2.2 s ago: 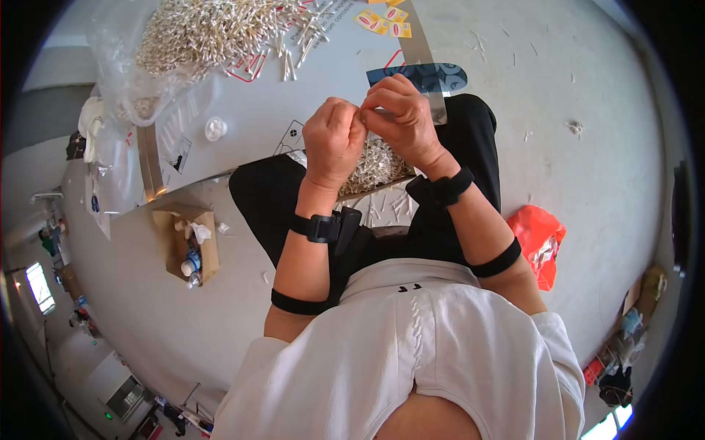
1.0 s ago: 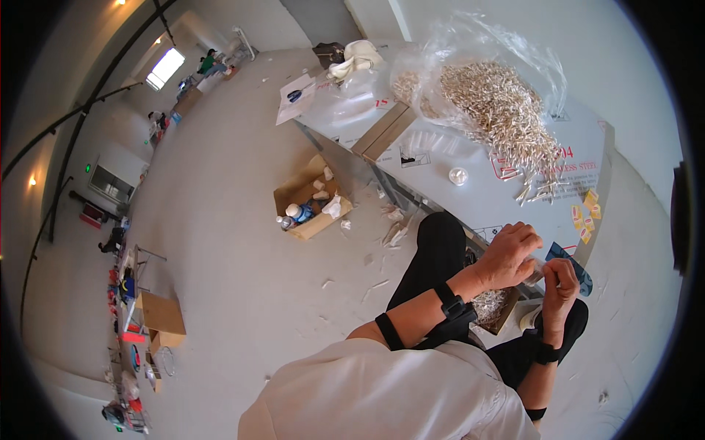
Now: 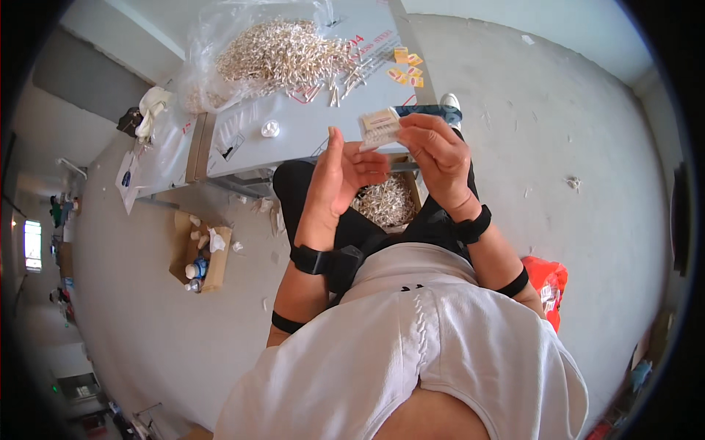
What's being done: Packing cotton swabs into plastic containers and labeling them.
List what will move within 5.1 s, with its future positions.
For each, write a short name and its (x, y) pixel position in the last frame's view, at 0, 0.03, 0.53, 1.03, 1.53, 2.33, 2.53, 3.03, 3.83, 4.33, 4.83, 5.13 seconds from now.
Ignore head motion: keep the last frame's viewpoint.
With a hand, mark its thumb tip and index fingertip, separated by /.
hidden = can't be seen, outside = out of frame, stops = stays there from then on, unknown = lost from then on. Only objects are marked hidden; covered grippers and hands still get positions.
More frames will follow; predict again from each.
clear packet of cotton swabs with yellow label: (380, 128) (381, 131) (382, 144) (396, 164) (397, 160) (397, 162) (396, 164) (395, 153) (390, 150) (397, 149) stops
left hand: (342, 129)/(373, 145) (346, 128)/(385, 146) (377, 146)/(380, 136) (419, 179)/(416, 149) (409, 174)/(407, 145) (411, 175)/(409, 144) (414, 176)/(417, 151) (398, 164)/(398, 146) (390, 159)/(387, 137) (397, 161)/(391, 138) stops
right hand: (409, 139)/(408, 133) (408, 144)/(407, 138) (395, 165)/(392, 157) (400, 166)/(393, 150) (404, 161)/(397, 145) (404, 162)/(398, 145) (403, 164)/(397, 149) (403, 164)/(402, 150) (401, 162)/(402, 148) (405, 160)/(402, 141) (409, 162)/(408, 137) (412, 158)/(410, 136)

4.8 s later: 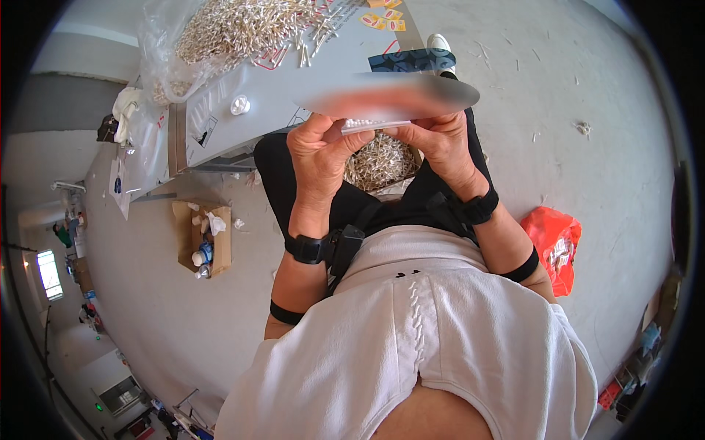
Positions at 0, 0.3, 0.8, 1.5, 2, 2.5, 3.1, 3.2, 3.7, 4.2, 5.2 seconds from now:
clear packet of cotton swabs with yellow label: (372, 121) (374, 121) (369, 119) (366, 121) (374, 119) (377, 129) (380, 126) (383, 126) (383, 119) (382, 90) (375, 78)
left hand: (375, 134)/(366, 107) (369, 131)/(367, 104) (363, 127)/(369, 104) (380, 128)/(370, 104) (381, 130)/(370, 111) (395, 143)/(385, 116) (395, 141)/(384, 112) (388, 142)/(377, 113) (389, 140)/(385, 114) (378, 134)/(382, 116) (352, 87)/(349, 84)
right hand: (389, 130)/(383, 100) (393, 126)/(386, 98) (392, 124)/(386, 97) (387, 126)/(379, 105) (384, 128)/(381, 108) (386, 138)/(379, 116) (388, 137)/(380, 113) (389, 138)/(383, 113) (391, 121)/(387, 90) (393, 97)/(375, 81) (392, 91)/(394, 96)

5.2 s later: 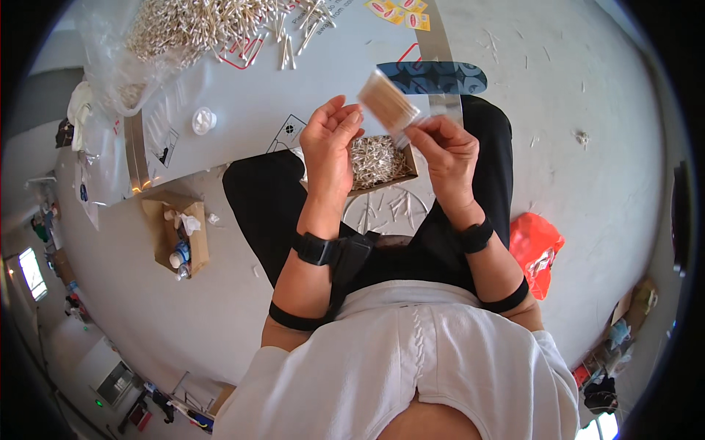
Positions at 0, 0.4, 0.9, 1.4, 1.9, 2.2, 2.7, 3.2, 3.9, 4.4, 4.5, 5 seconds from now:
clear packet of cotton swabs with yellow label: (389, 103) (376, 93) (377, 94) (376, 94) (389, 104) (435, 123) (544, 250) hidden hidden hidden hidden hidden
left hand: (356, 110)/(351, 102) (340, 126)/(324, 103) (391, 143)/(383, 93) (361, 112)/(352, 93) (386, 128)/(374, 99) (426, 153)/(419, 109) (416, 138)/(415, 122) (401, 149)/(397, 137) (276, 123)/(275, 124) (194, 95)/(188, 98) (203, 94)/(196, 98) (188, 98)/(185, 98)
right hand: (412, 127)/(412, 132) (383, 133)/(385, 129) (397, 122)/(402, 124) (388, 124)/(391, 126) (407, 144)/(408, 125) (435, 153)/(428, 139) (547, 250)/(542, 244) (528, 192)/(526, 188) (394, 120)/(392, 125) (394, 120)/(392, 125) (395, 119)/(395, 125) (382, 121)/(383, 116)

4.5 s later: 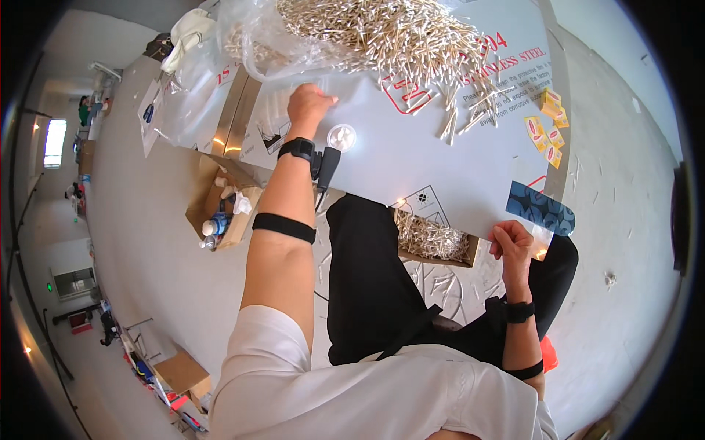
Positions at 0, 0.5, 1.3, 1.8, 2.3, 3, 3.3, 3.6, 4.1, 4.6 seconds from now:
small empty clear plastic bag: (334, 92) (337, 98) (443, 241) (480, 255) (480, 279) (509, 286) (529, 295) (526, 290) (536, 276) (594, 215)
left hand: (333, 101)/(322, 101) (328, 102)/(324, 100) (349, 134)/(342, 131) (371, 130)/(361, 133) (464, 252)/(457, 256) (496, 257)/(489, 257) (508, 261)/(502, 266) (505, 248)/(504, 251) (497, 234)/(497, 234) (567, 190)/(567, 188)
right hand: (497, 226)/(494, 231) (490, 226)/(491, 221) (452, 219)/(448, 224) (480, 219)/(475, 223) (481, 250)/(481, 247) (507, 249)/(500, 251) (514, 253)/(511, 259) (508, 255)/(505, 253) (520, 255)/(516, 258) (572, 235)/(568, 232)

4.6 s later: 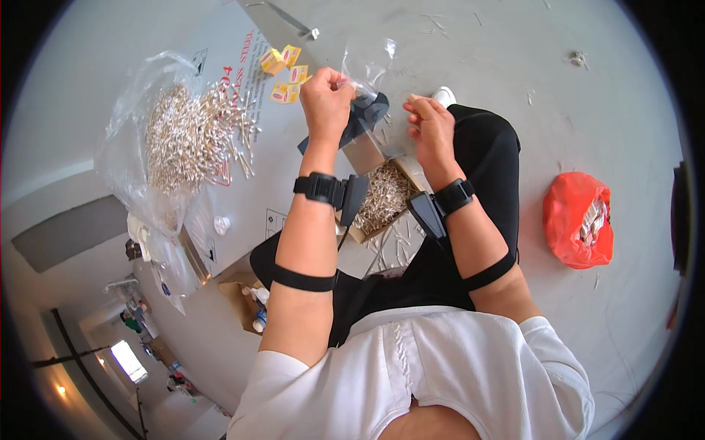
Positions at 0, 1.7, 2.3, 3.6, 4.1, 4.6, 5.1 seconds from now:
small empty clear plastic bag: (367, 73) (365, 106) (361, 114) stops
left hand: (350, 85)/(347, 84) (351, 96)/(356, 89) (349, 112)/(349, 108) (297, 167)/(290, 166) (272, 153)/(266, 155) (264, 132)/(255, 128) (290, 162)/(284, 164)
right hand: (412, 96)/(407, 98) (377, 115)/(378, 120) (363, 139)/(377, 144) (309, 172)/(294, 162) (308, 171)/(296, 161) (303, 174)/(301, 166) (304, 175)/(303, 166)

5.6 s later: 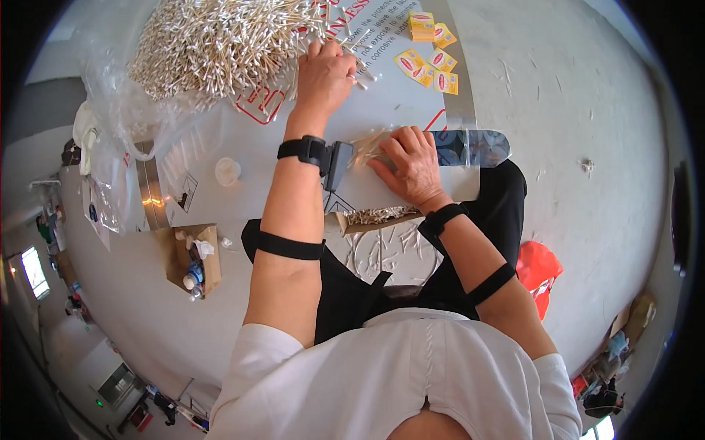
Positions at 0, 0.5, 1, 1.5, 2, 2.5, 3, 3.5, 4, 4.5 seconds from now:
small bunch of wooden cotton swabs: (371, 146) (374, 137) (374, 135) (367, 140) (372, 136) (377, 123) (385, 141) (388, 138) (388, 139) (395, 144)
left hand: (350, 78)/(349, 69) (357, 110)/(364, 103) (346, 128)/(351, 122) (329, 149)/(333, 133) (356, 125)/(360, 123) (392, 150)/(373, 104) (359, 133)/(334, 106) (370, 141)/(378, 129) (363, 124)/(367, 118) (402, 171)/(392, 126)
right hand: (376, 163)/(386, 149) (379, 160)/(386, 149) (380, 158)/(387, 150) (392, 155)/(391, 142) (387, 156)/(384, 152) (420, 132)/(417, 121) (426, 109)/(416, 94) (422, 122)/(409, 110) (425, 120)/(412, 109) (436, 118)/(423, 106)

